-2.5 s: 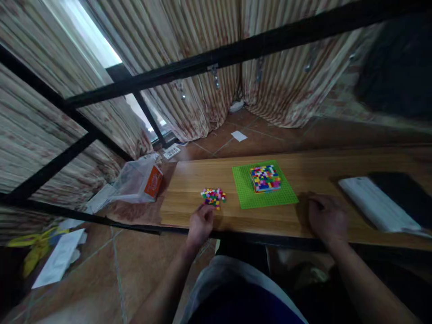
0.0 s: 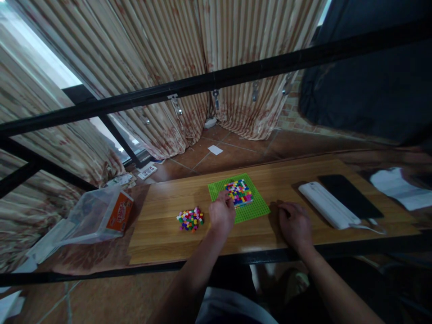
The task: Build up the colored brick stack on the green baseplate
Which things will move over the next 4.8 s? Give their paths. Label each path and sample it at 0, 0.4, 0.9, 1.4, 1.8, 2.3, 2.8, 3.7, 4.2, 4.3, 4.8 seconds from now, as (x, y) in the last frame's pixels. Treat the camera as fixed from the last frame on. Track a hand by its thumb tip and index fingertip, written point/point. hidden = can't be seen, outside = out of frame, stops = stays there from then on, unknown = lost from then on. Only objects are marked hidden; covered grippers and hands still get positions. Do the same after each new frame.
left hand: (229, 201)/(230, 194) (229, 195)/(225, 192) (232, 195)/(227, 192) (227, 200)/(225, 197) (179, 231)/(179, 227) (179, 232)/(183, 230) (224, 208)/(228, 206) (233, 200)/(230, 202) (234, 199)/(231, 201) (233, 200)/(231, 201) (237, 211)/(228, 195)

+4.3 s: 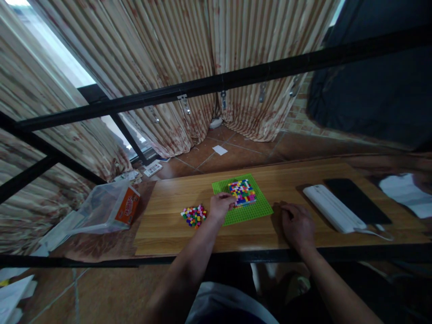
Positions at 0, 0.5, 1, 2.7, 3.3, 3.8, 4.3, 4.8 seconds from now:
small pale pink brick: hidden hidden hidden hidden hidden (205, 218) (212, 204) (218, 199)
left hand: (237, 198)/(234, 199) (240, 210)/(232, 194) (239, 209)/(230, 193) (239, 209)/(233, 191) (224, 203)/(227, 189) (185, 192)/(187, 191) (203, 191)/(205, 198) (219, 196)/(220, 199)
right hand: (285, 211)/(280, 209) (284, 211)/(280, 210) (284, 211)/(281, 210) (248, 190)/(254, 184) (240, 191)/(245, 181) (205, 221)/(204, 219) (214, 206)/(213, 202) (221, 201)/(220, 195)

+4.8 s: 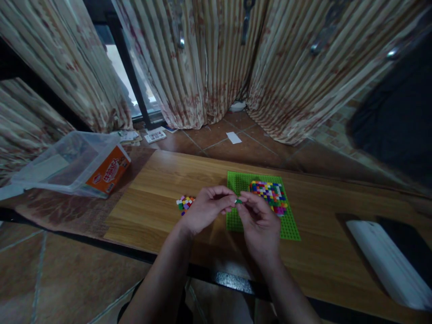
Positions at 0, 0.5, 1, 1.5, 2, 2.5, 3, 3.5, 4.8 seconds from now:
small green brick: (239, 202) (295, 202) (289, 207) (282, 206) stops
left hand: (240, 199)/(238, 202) (241, 199)/(238, 203) (245, 202)/(243, 203) (244, 201)/(242, 202) (245, 202)/(243, 203) (243, 202)/(242, 203) (243, 202)/(244, 203) (246, 203)/(245, 204) (255, 206)/(253, 198)
right hand: (239, 205)/(240, 197) (298, 200)/(299, 192) (290, 207)/(289, 200) (284, 204)/(286, 199) (286, 204)/(286, 199) (285, 205)/(286, 201) (286, 202)/(283, 202) (287, 203)/(283, 204) (286, 206)/(282, 206)

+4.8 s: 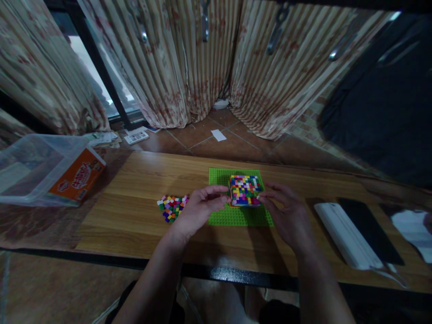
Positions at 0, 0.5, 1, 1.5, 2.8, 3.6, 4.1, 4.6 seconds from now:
small pale pink brick: hidden hidden hidden hidden hidden (234, 203) (236, 204) (258, 197)
left hand: (231, 200)/(230, 192) (228, 199)/(228, 191) (229, 199)/(228, 192) (224, 196)/(223, 190) (195, 189)/(198, 187) (237, 200)/(235, 193) (238, 202)/(238, 196) (230, 198)/(230, 196)
right hand: (261, 197)/(259, 197) (261, 197)/(259, 196) (259, 196)/(260, 194) (259, 197)/(261, 195) (272, 193)/(273, 191) (234, 207)/(230, 203) (238, 208)/(234, 208) (262, 196)/(259, 196)

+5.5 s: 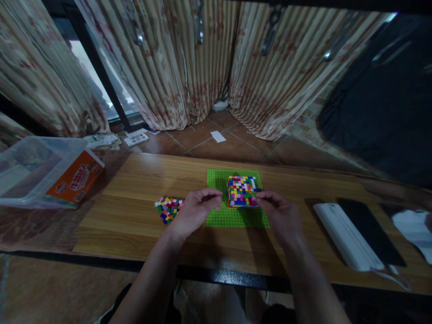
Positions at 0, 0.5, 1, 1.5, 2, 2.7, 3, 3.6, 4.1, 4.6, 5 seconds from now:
small yellow brick: hidden hidden hidden hidden (191, 210) (210, 202) (217, 205) (248, 200) (252, 198) (252, 198) hidden
small red brick: hidden hidden hidden hidden hidden hidden hidden hidden hidden (214, 206) (221, 201)
left hand: (224, 199)/(224, 198) (223, 199)/(222, 198) (194, 182)/(194, 180) (183, 179)/(183, 179) (184, 182)/(185, 181) (211, 200)/(209, 197) (220, 204)/(218, 199) (219, 200)/(217, 199) (220, 199)/(218, 199) (221, 200)/(219, 200) (223, 202)/(226, 199)
right hand: (255, 197)/(256, 197) (255, 198)/(255, 198) (237, 208)/(235, 205) (197, 218)/(191, 210) (190, 211)/(187, 210) (208, 205)/(206, 201) (218, 207)/(213, 208) (250, 200)/(249, 201) (252, 198)/(252, 198) (251, 198)/(252, 197) (256, 196)/(256, 195)

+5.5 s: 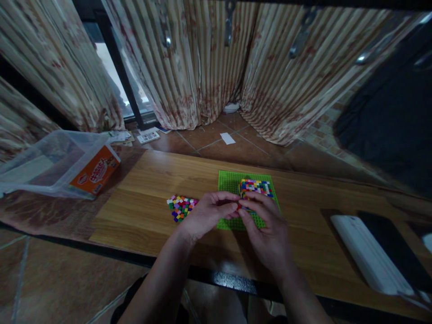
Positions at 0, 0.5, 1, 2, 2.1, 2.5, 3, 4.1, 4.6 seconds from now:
small red brick: (239, 206) (239, 209) (260, 203) (263, 203) (260, 203) hidden hidden hidden hidden
small white brick: hidden hidden hidden hidden hidden hidden hidden (240, 208) (245, 215)
left hand: (242, 207)/(242, 201) (246, 211)/(244, 201) (222, 188)/(218, 188) (222, 190)/(219, 189) (213, 189)/(211, 186) (185, 199)/(193, 196) (189, 204)/(195, 208) (240, 208)/(241, 204) (246, 217)/(251, 206)
right hand: (243, 211)/(238, 204) (242, 213)/(239, 212) (266, 205)/(264, 204) (262, 203)/(265, 202) (262, 203)/(265, 203) (262, 204)/(265, 203) (267, 201)/(267, 201) (266, 202)/(258, 198) (262, 204)/(257, 203)

